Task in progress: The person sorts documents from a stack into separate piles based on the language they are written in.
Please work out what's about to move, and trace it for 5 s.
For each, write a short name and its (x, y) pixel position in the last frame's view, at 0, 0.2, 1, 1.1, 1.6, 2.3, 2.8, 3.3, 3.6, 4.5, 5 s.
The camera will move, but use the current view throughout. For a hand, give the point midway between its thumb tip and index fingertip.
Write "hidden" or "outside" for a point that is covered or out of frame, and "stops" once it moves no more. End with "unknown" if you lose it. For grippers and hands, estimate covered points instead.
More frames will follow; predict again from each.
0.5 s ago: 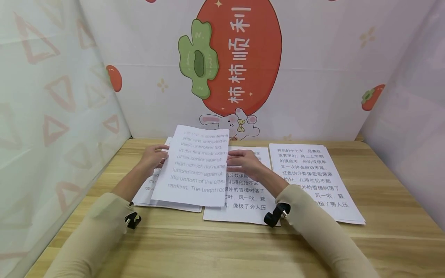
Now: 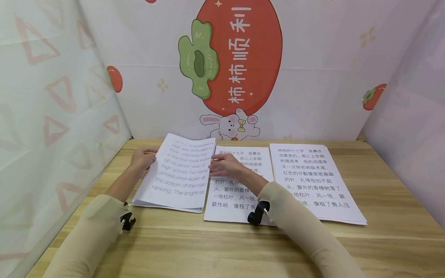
white sheet with Chinese text: (242, 182) (242, 182) (242, 182) (242, 182) (242, 182) (242, 182) (242, 182) (242, 182) (241, 185) (243, 189) (271, 169)
left hand: (154, 155) (152, 155) (185, 156) (191, 158) (207, 163) (207, 163) (206, 164) (205, 163) (208, 165) (213, 171) (237, 159)
right hand: (210, 163) (211, 163) (250, 163) (258, 164) (278, 167) (279, 169) (280, 170) (281, 169) (277, 171) (270, 176) (301, 159)

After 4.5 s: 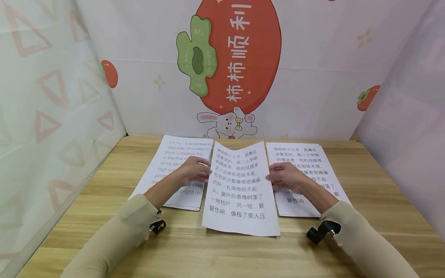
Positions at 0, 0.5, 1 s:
white sheet with Chinese text: (241, 188) (269, 168) (298, 170)
left hand: (211, 169) (235, 158) (267, 159)
right hand: (267, 174) (298, 157) (326, 157)

